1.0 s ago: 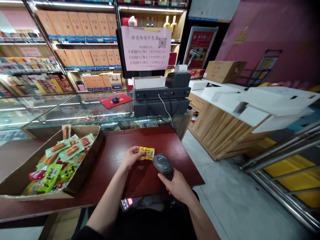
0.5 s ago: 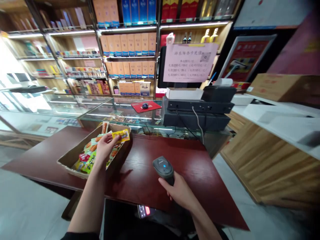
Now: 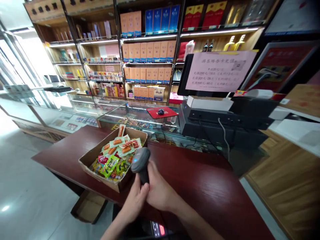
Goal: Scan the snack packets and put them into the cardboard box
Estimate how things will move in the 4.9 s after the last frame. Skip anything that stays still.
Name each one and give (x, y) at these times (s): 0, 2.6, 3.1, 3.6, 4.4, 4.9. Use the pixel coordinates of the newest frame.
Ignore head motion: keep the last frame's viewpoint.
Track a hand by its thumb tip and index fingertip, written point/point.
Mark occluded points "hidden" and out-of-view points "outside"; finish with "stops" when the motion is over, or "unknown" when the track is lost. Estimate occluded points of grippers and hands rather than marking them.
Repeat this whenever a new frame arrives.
gray handheld barcode scanner: (142, 163) (148, 122) (147, 160) (149, 162) (115, 201) hidden
shallow open cardboard box: (114, 159) hidden (195, 154) (201, 143) (187, 149) (125, 158)
heap of assorted snack packets: (116, 157) hidden hidden (171, 166) (196, 169) (196, 169)
left hand: (146, 180)/(146, 171) (156, 125)/(159, 128) (153, 162)/(151, 164) (155, 165)/(153, 166) (138, 197)/(133, 198) unknown

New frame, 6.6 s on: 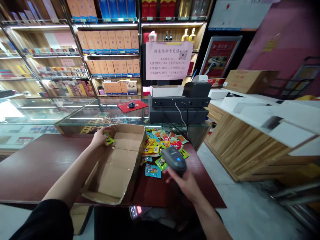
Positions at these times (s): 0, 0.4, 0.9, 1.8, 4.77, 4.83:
gray handheld barcode scanner: (174, 162) (121, 167) (145, 166) (180, 172) (167, 157) (167, 157)
shallow open cardboard box: (116, 163) (92, 160) (92, 160) (92, 164) (83, 164) (83, 164)
green snack packet: (109, 140) (98, 134) (135, 143) hidden hidden hidden
left hand: (109, 136)/(111, 128) (96, 129)/(94, 124) (115, 130)/(119, 131) (101, 153)/(100, 153) unknown
right hand: (167, 169)/(166, 168) (118, 182)/(114, 168) (138, 177)/(140, 180) (172, 177)/(169, 175) (161, 163)/(165, 168) (160, 163)/(164, 168)

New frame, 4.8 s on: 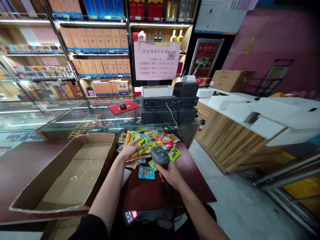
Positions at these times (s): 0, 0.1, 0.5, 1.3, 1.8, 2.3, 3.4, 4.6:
gray handheld barcode scanner: (160, 158) (160, 158) (159, 158) (159, 160) (160, 157) (154, 155) (184, 164) (175, 167)
green snack packet: (143, 142) (143, 142) (146, 143) (148, 146) (141, 143) (92, 153) (93, 167) (93, 167)
green snack packet: hidden hidden hidden hidden hidden hidden (159, 159) (153, 149)
right hand: (154, 164)/(158, 170) (153, 164)/(157, 169) (151, 164)/(155, 171) (151, 165)/(156, 174) (152, 163)/(155, 170) (146, 162)/(149, 168) (176, 167)/(177, 174) (168, 173)/(170, 178)

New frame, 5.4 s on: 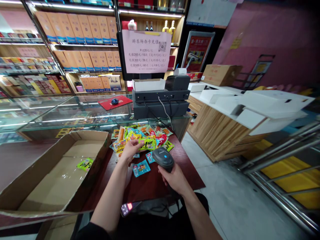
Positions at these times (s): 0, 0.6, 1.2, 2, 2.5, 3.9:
gray handheld barcode scanner: (163, 160) (163, 160) (147, 155) (153, 155) (178, 160) (165, 164)
green snack packet: (148, 144) (147, 143) (74, 160) (73, 181) stops
left hand: (147, 142)/(143, 144) (144, 141)/(141, 143) (66, 159)/(64, 162) (108, 150)/(109, 150) (146, 144)/(145, 139) (147, 141)/(142, 139)
right hand: (157, 166)/(161, 171) (157, 166)/(161, 170) (139, 163)/(144, 168) (145, 163)/(151, 168) (170, 166)/(172, 172) (158, 171)/(162, 175)

